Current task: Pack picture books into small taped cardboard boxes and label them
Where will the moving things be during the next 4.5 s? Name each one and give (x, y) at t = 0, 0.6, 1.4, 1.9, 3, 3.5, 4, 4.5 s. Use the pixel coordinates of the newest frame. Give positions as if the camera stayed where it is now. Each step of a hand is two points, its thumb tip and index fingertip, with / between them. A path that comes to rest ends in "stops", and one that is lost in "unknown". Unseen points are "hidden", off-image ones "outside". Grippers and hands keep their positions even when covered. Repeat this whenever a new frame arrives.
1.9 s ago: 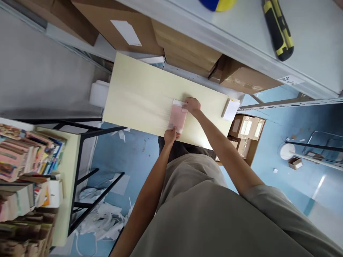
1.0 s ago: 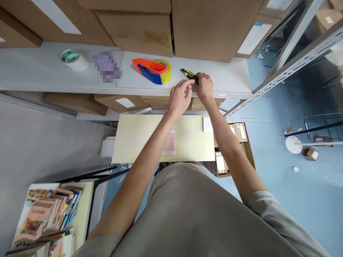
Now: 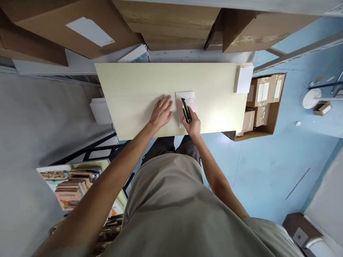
pink picture book: (189, 106) (189, 106) (189, 106) (189, 106) (189, 106) (186, 109) (193, 109) (183, 95)
white foam wrapping sheet: (186, 100) (186, 100) (186, 100) (186, 100) (186, 100) (184, 105) (191, 107) (181, 91)
yellow and black utility knife: (186, 111) (179, 102) (178, 115) (181, 140) outside outside stops
left hand: (172, 114)/(176, 100) (173, 112)/(176, 99) (177, 114)/(176, 99) (177, 114)/(175, 98) (283, 18)/outside (181, 119)/(179, 113) (191, 118)/(189, 114) (171, 101)/(170, 104)
right hand: (185, 117)/(187, 106) (179, 108)/(181, 98) (179, 122)/(179, 111) (183, 146)/(182, 136) outside (204, 107)/(202, 103) (191, 113)/(193, 110) (187, 101)/(184, 92)

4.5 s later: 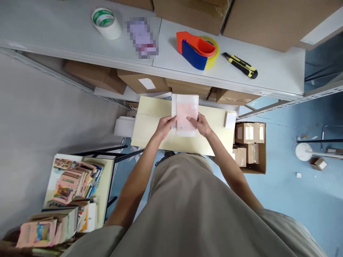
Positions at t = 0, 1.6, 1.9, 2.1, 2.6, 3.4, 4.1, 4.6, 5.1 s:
pink picture book: (185, 116) (146, 113) (148, 113) stops
white foam wrapping sheet: (185, 114) (141, 109) (142, 110) (140, 115) stops
left hand: (179, 117)/(177, 121) (142, 115)/(142, 114) (141, 118)/(142, 114) (136, 122)/(137, 117) (82, 187)/(88, 178) outside outside unknown
right hand: (187, 117)/(187, 115) (147, 108)/(151, 112) unknown

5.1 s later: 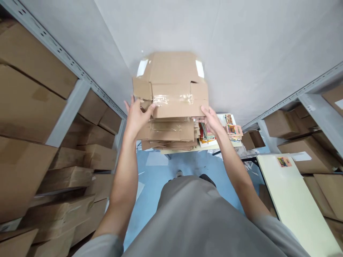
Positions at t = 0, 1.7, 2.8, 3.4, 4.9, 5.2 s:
bunch of flattened cardboard boxes: (171, 86) hidden (182, 109) hidden hidden hidden
small cardboard box with white label: hidden (207, 102) (274, 133) (328, 191) (338, 201) (332, 206)
right hand: (199, 104)/(199, 106) (217, 113)/(215, 116) (291, 161)/(283, 163) (342, 216)/(332, 215) outside/(338, 213) outside/(338, 221)

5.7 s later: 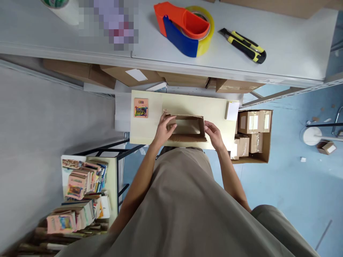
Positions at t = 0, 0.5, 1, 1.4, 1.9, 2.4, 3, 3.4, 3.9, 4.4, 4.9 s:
orange and blue tape dispenser: (184, 30) (184, 30) (184, 30) (184, 30) (184, 30) (184, 29) (181, 85) (172, 119) (169, 138) (172, 144) (163, 126)
left hand: (176, 123)/(174, 117) (173, 123)/(167, 110) (179, 144)/(174, 120) (176, 124)/(173, 116) (171, 118)/(173, 116) (169, 61)/(170, 48) (162, 112)/(163, 107) (165, 135)/(167, 134) (154, 125)/(160, 126) (155, 128)/(159, 130) (160, 118)/(164, 123)
right hand: (205, 127)/(203, 122) (199, 125)/(205, 115) (193, 140)/(197, 119) (194, 126)/(196, 118) (195, 123)/(197, 118) (185, 59)/(190, 39) (171, 101)/(178, 88) (165, 130)/(172, 125) (167, 148)/(176, 140) (167, 148)/(187, 147) (158, 131)/(176, 130)

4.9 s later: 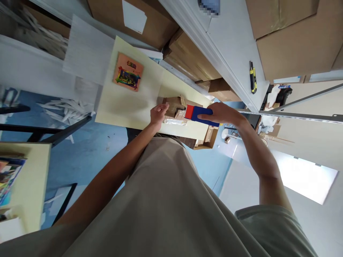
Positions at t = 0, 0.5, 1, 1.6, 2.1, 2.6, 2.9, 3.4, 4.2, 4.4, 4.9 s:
orange and blue tape dispenser: (202, 115) (197, 117) (198, 116) (195, 111) (205, 111) (209, 115) (210, 117) (202, 117) (227, 107) (238, 88) (239, 62)
small cardboard box with white label: (177, 111) (177, 111) (181, 109) (180, 110) (182, 111) (186, 114) (186, 113) (186, 112) (189, 116) stops
left hand: (171, 101)/(167, 107) (172, 106)/(171, 109) (183, 118)/(176, 101) (183, 115)/(183, 106) (178, 114)/(180, 104) (175, 115)/(176, 105) (174, 115)/(174, 105) (175, 115)/(173, 104) (236, 112)/(237, 109) (251, 103)/(258, 97) (254, 85)/(268, 72)
right hand: (194, 118)/(209, 121) (189, 118)/(204, 121) (190, 118)/(204, 121) (186, 115)/(200, 111) (199, 114)/(211, 114) unknown

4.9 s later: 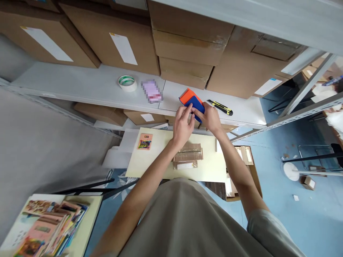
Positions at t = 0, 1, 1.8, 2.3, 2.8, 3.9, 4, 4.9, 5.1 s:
white foam wrapping sheet: (141, 141) (141, 141) (141, 141) (141, 141) (141, 141) (141, 141) (141, 141) (144, 143) (152, 143)
small cardboard box with white label: (188, 156) (187, 154) (189, 143) (187, 153) (186, 151) (193, 149) (193, 149) (198, 152) (198, 152)
left hand: (192, 114)/(194, 102) (178, 157)/(176, 156) (173, 155)/(174, 150) (175, 151)/(176, 149) unknown
right hand: (190, 107)/(197, 110) (192, 153)/(201, 146) (203, 156)/(203, 151) (203, 151)/(203, 150) (204, 153)/(202, 156) (203, 143)/(199, 144) (204, 143)/(202, 143) (163, 144)/(166, 146) (164, 144)/(164, 146)

